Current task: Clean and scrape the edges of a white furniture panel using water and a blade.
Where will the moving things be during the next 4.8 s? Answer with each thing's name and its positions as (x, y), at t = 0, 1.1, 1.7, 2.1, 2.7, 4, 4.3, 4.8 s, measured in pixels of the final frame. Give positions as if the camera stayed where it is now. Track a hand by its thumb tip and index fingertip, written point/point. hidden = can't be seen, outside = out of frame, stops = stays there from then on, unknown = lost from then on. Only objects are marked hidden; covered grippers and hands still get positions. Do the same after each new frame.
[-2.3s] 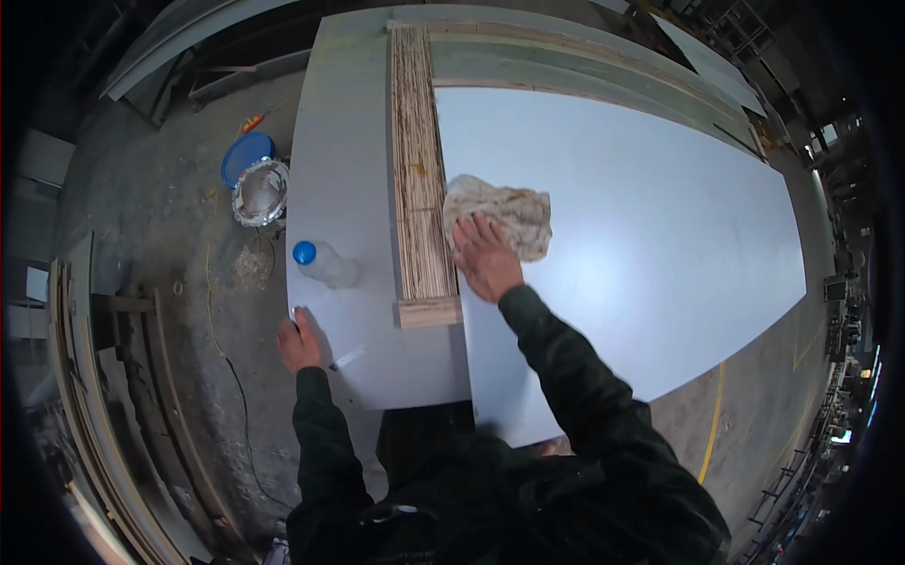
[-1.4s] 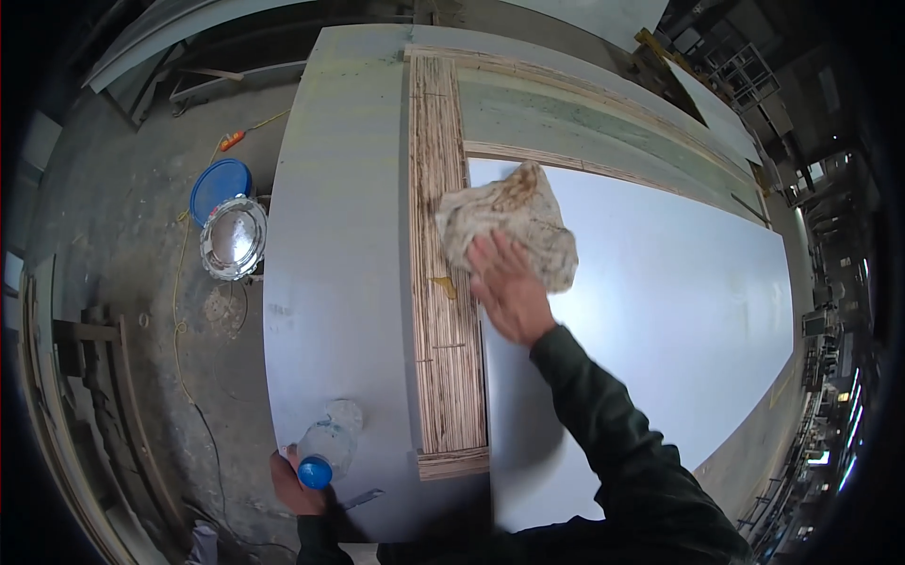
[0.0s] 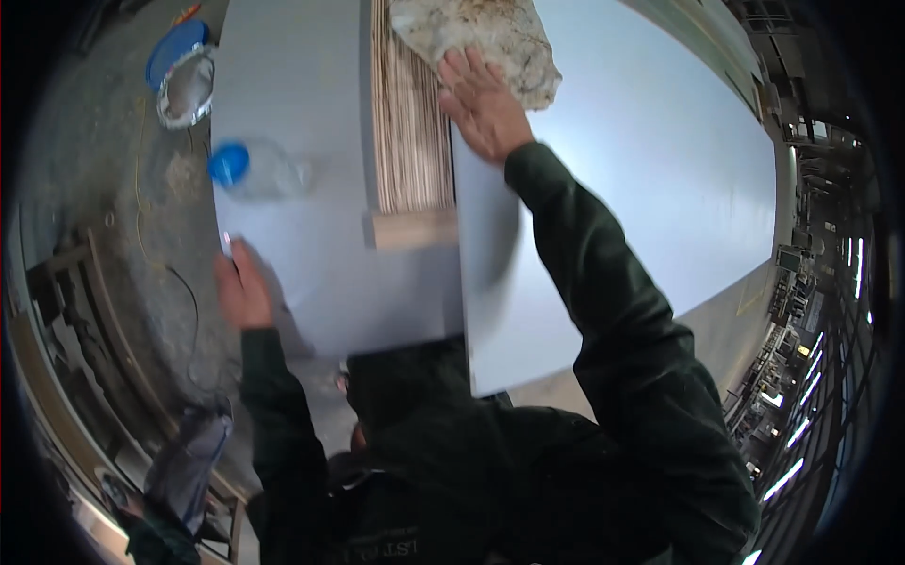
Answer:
stained beige rag: (478, 45) (492, 194) (514, 249) (524, 242) (503, 286) (474, 43) (577, 190) (675, 174)
small metal blade: (316, 241) (316, 241) (316, 241) (316, 241) (316, 241) (316, 241) (316, 241) (301, 273)
left hand: (238, 244)/(235, 246) (232, 144)/(219, 162) (229, 150)/(215, 169) (235, 154)/(220, 174) (227, 167)/(215, 184) (228, 209)/(226, 210) (315, 259)/(303, 241) (311, 262)/(306, 253)
right hand: (446, 95)/(445, 63) (467, 289)/(454, 251) (487, 327)/(473, 294) (498, 323)/(484, 293) (495, 369)/(478, 342) (441, 111)/(431, 82) (568, 247)/(564, 221) (621, 201)/(636, 182)

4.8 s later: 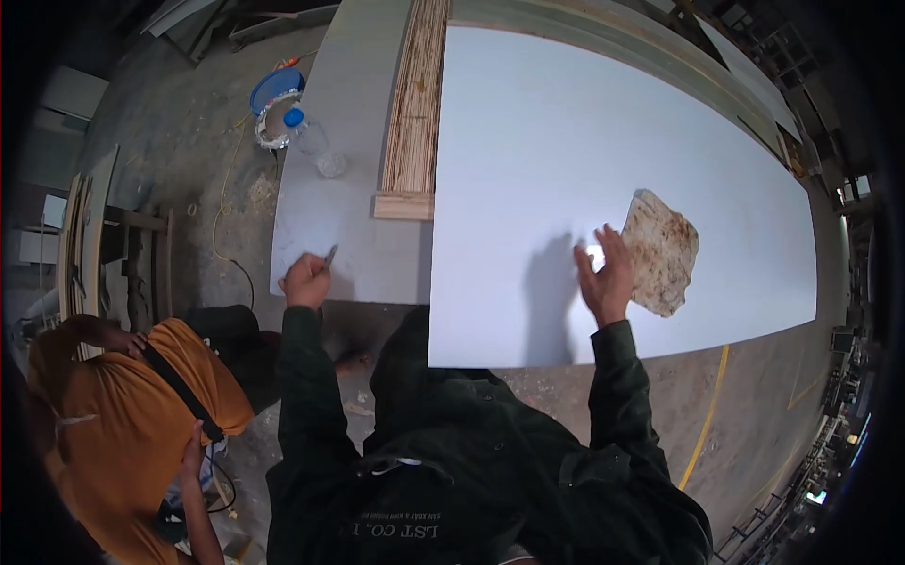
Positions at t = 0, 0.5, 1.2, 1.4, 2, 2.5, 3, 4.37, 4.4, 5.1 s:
small metal blade: (330, 257) (481, 78) (479, 33) (477, 32) (477, 34) (475, 43) (473, 60) (460, 154) (460, 159) (453, 241)
left hand: (348, 269)/(346, 262) (475, 96)/(475, 95) (469, 35)/(470, 35) (469, 35)/(470, 35) (469, 40)/(470, 39) (469, 50)/(467, 49) (466, 68)/(466, 67) (450, 159)/(452, 162) (450, 163)/(452, 166) (447, 238)/(445, 239)
right hand: (599, 257)/(617, 241) (489, 95)/(485, 91) (486, 39)/(487, 37) (484, 38)/(486, 36) (484, 41)/(487, 40) (483, 50)/(487, 48) (483, 68)/(486, 66) (475, 161)/(478, 156) (474, 165)/(477, 160) (471, 241)/(473, 235)

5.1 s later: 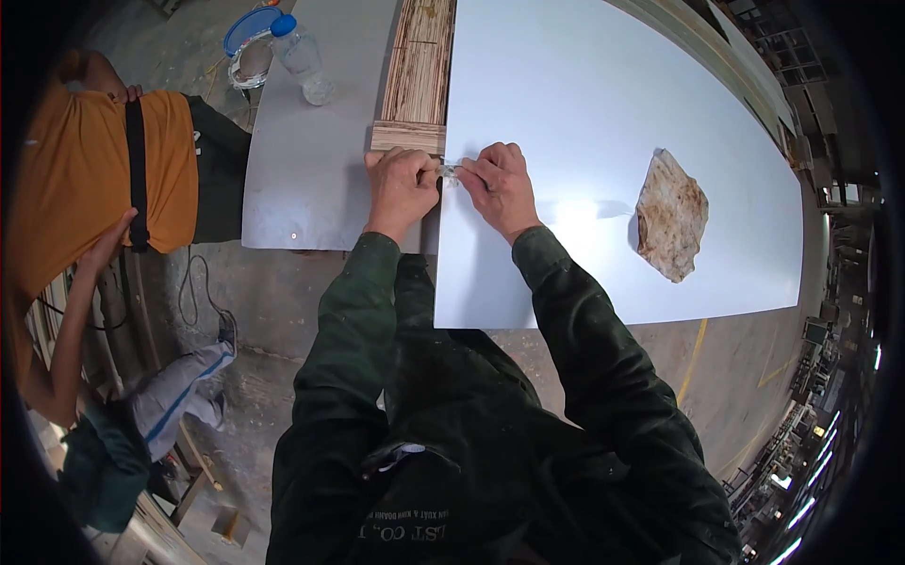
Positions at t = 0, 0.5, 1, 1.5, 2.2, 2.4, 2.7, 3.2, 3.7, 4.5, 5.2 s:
small metal blade: (448, 171) (446, 232) (443, 282) (441, 306) (385, 364) (308, 381) (306, 354) (296, 326) (314, 351) (314, 273) (320, 210)
left hand: (432, 170)/(430, 172) (431, 233)/(427, 241) (427, 283)/(425, 288) (426, 310)/(424, 316) (358, 370)/(360, 370) (298, 383)/(300, 385) (299, 353)/(299, 354) (293, 330)/(293, 325) (290, 349)/(293, 337) (206, 172)/(216, 169) (311, 211)/(319, 211)
right hand: (463, 174)/(466, 166) (462, 236)/(465, 228) (459, 285)/(459, 276) (455, 310)/(456, 299) (464, 306)/(471, 274) (439, 319)/(466, 251) (433, 309)/(460, 255) (369, 267)/(395, 222) (337, 359)/(345, 369) (430, 339)/(432, 346) (549, 375)/(567, 370)

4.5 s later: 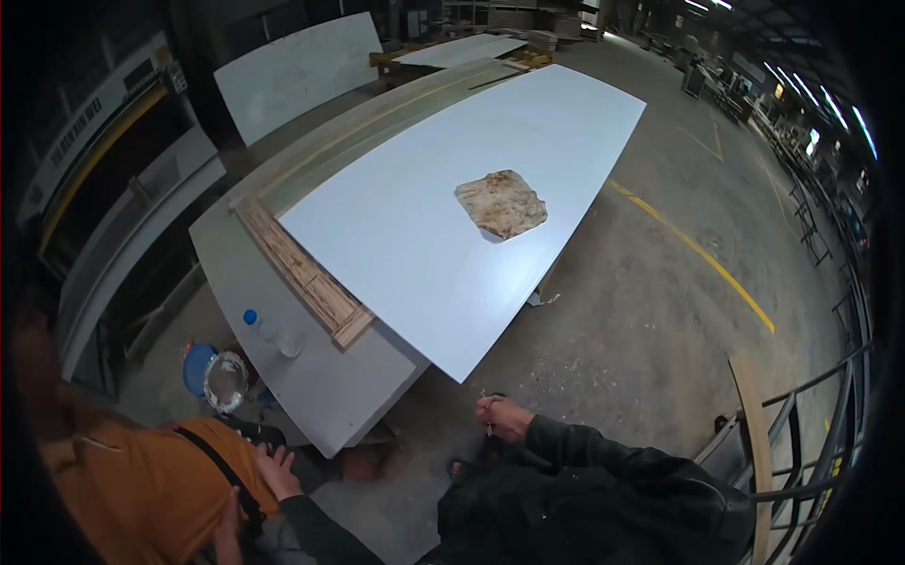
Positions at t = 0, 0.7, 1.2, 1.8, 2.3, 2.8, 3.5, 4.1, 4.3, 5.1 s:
stained beige rag: (501, 205) (501, 205) (501, 205) (501, 205) (501, 205) (498, 199) (481, 202) (502, 185) (502, 185) (515, 180)
clear bottle with blue cap: (273, 335) (273, 335) (273, 335) (273, 335) (269, 344) (344, 302) (434, 238) (473, 166) (473, 164) (407, 233)
small metal blade: (369, 433) (341, 404) (519, 296) (505, 254) (514, 234) (508, 212) (493, 183) (511, 168) (508, 169) (532, 151)
left hand: (258, 445)/(263, 442) (336, 408)/(342, 407) (519, 312)/(518, 311) (291, 353)/(257, 367) (284, 349)/(266, 345) (368, 315)/(333, 317) (452, 258)/(419, 252) (456, 198)/(447, 164) (454, 194)/(446, 161) (424, 243)/(394, 239)
right hand: (472, 410)/(477, 411) (569, 350)/(576, 335) (570, 293)/(556, 293) (500, 266)/(492, 266) (505, 244)/(504, 244) (499, 211)/(501, 212) (488, 176)/(480, 179) (505, 164)/(494, 168) (502, 165)/(490, 171) (530, 145)/(517, 147)

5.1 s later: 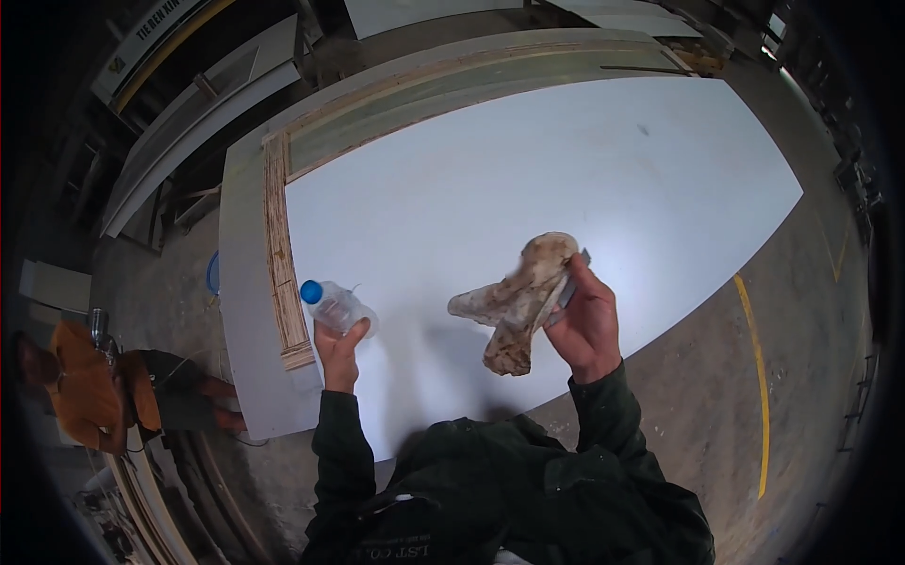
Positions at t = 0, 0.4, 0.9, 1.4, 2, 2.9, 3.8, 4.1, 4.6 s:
stained beige rag: (523, 301) (574, 202) (539, 136) (488, 134) (379, 157) (430, 119) (555, 111) (409, 139) (539, 105)
clear bottle with blue cap: (339, 309) (309, 325) (320, 271) (318, 274) (328, 264) (357, 246) (284, 300) (267, 302) (267, 273)
small metal blade: (578, 268) (592, 178) hidden hidden hidden hidden hidden hidden hidden
left hand: (364, 323)/(338, 297) (333, 329)/(306, 313) (346, 277)/(315, 267) (339, 288)/(318, 273) (353, 277)/(340, 263) (380, 256)/(366, 248) (294, 304)/(285, 298) (281, 305)/(270, 298) (268, 287)/(262, 282)
right hand: (581, 254)/(555, 248) (591, 165)/(578, 165) (495, 115)/(495, 108) (446, 134)/(444, 128) (337, 182)/(329, 174) (420, 134)/(412, 125) (502, 108)/(500, 101) (377, 156)/(372, 145) (462, 105)/(460, 99)

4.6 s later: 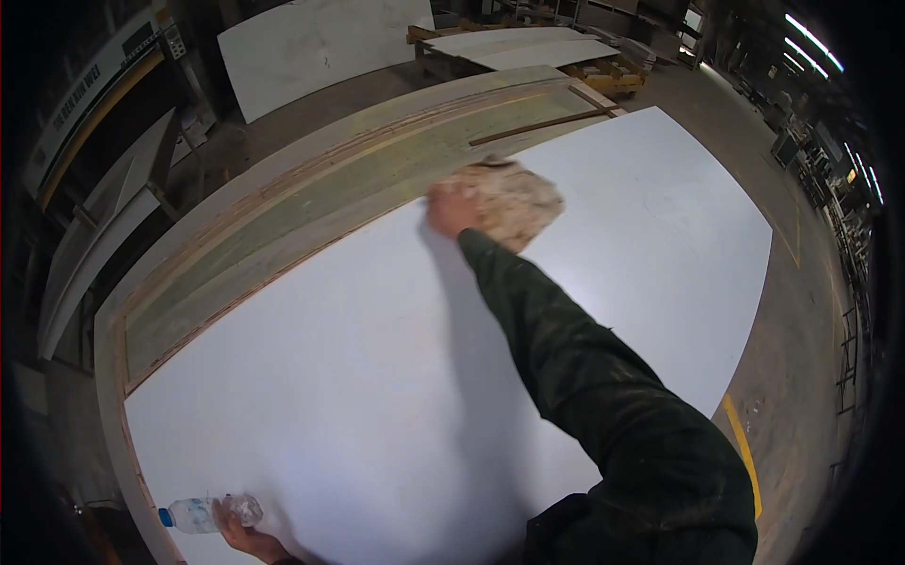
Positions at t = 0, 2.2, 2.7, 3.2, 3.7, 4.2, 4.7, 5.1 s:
stained beige rag: (506, 203) (606, 138) (642, 135) (642, 143) (671, 136) (665, 195) (702, 208) (700, 204)
clear bottle with blue cap: (209, 514) (594, 261) (652, 224) (646, 220) (653, 221) (660, 214) (639, 201) (659, 196)
left hand: (219, 531)/(207, 515) (577, 282)/(559, 289) (615, 274)/(592, 279) (610, 269)/(592, 277) (617, 279)/(601, 280) (621, 256)/(603, 260) (606, 219)/(583, 225) (673, 261)/(663, 276)
right hand: (400, 218)/(396, 207) (580, 151)/(568, 153) (640, 136)/(633, 132) (646, 139)/(640, 133) (656, 130)/(654, 126) (694, 216)/(687, 206) (743, 206)/(733, 209) (778, 227)/(771, 230)

